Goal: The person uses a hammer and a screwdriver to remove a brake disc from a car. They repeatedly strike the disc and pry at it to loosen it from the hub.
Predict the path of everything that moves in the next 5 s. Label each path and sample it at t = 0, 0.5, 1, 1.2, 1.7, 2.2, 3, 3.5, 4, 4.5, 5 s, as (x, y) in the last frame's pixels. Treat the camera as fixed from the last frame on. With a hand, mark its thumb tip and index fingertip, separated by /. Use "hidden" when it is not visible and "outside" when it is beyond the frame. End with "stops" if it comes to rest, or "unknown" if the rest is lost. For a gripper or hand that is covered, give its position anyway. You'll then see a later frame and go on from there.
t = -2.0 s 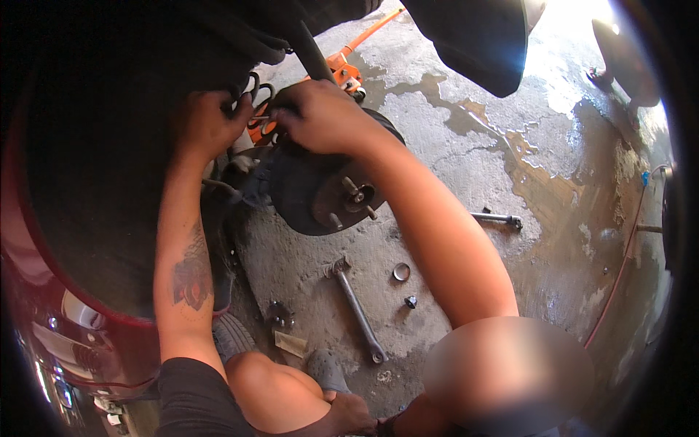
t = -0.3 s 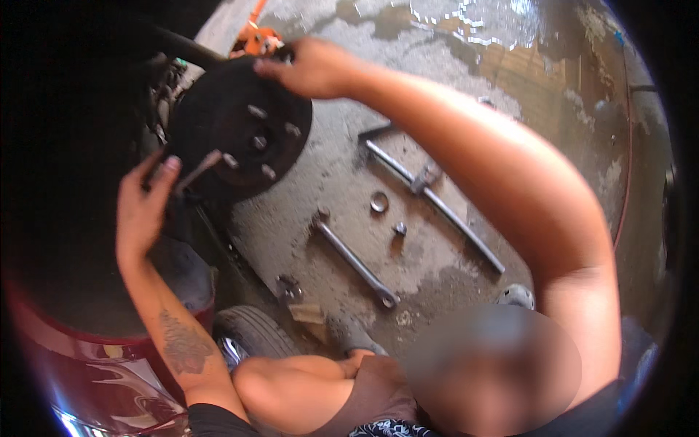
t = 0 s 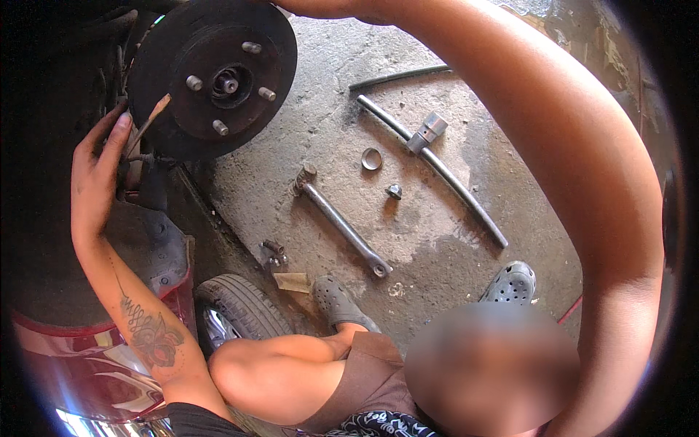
green-handled flathead screwdriver: (135, 139) (137, 135) (137, 135) (137, 135) (139, 135) (143, 135) (127, 133) (130, 149) (130, 136) (118, 136) (124, 131)
dark round brake drum (disc) with four studs: (214, 79) (215, 76) (215, 77) (215, 76) (215, 78) (215, 77) (198, 80) (215, 75) (211, 77) (224, 73) (234, 70)
left hand: (127, 117)/(117, 113) (131, 111)/(116, 112) (131, 113)/(116, 111) (131, 114)/(116, 113) (133, 113)/(119, 110) (135, 114)/(120, 112) (105, 111)/(110, 136) (116, 143)/(110, 166) (118, 122)/(109, 136) (106, 126)/(95, 138) (110, 122)/(101, 132)
right hand: outside/(277, 6) outside/(269, 3) outside/(261, 5) outside/(260, 1) outside/(251, 6) (239, 3)/outside (164, 100)/(186, 83) (211, 106)/(222, 90) (223, 28)/(239, 26) (252, 29)/(266, 26) (266, 21)/(275, 20)

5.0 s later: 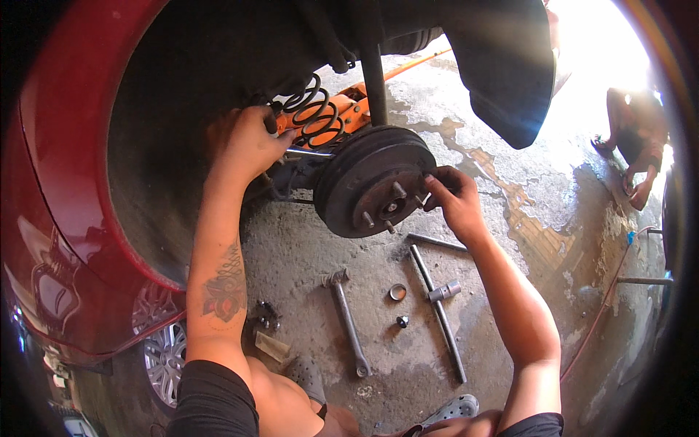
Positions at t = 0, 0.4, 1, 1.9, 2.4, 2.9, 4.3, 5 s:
green-handled flathead screwdriver: (289, 151) (289, 151) (299, 151) (296, 112) (289, 109) (292, 109) (302, 111) (314, 94)
left hand: (288, 134)/(268, 127) (298, 134)/(277, 130) (292, 121)/(276, 111) (293, 70)/(275, 77) (278, 72)/(272, 91) (279, 74)/(272, 96) (346, 53)/(326, 63) (303, 80)/(294, 77)
right hand: (428, 180)/(426, 178) (436, 176)/(434, 176) (330, 179)/(326, 134) (317, 133)/(319, 116) (320, 131)/(315, 109) (314, 129)/(310, 107) (315, 131)/(313, 106) (331, 114)/(330, 106)

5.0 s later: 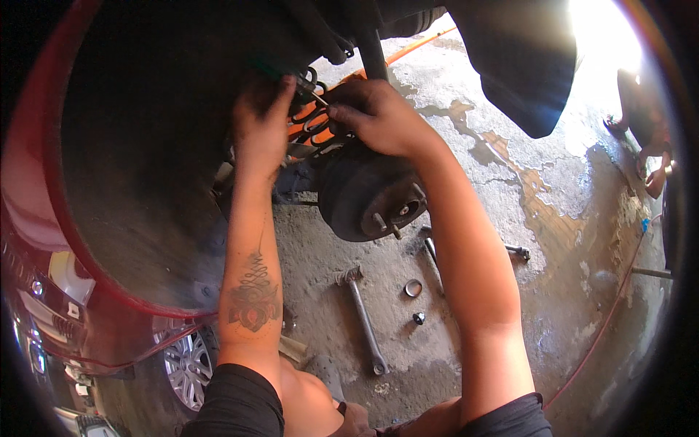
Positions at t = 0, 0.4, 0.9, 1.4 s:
green-handled flathead screwdriver: (308, 93) (308, 93) (309, 92) (318, 78)
left hand: (293, 79)/(284, 76) (311, 78)/(302, 82) (317, 83)/(306, 88) (332, 71)/(324, 84)
right hand: (330, 113)/(328, 103) (332, 115)/(331, 113) (332, 121)/(334, 117) (335, 115)/(341, 120)

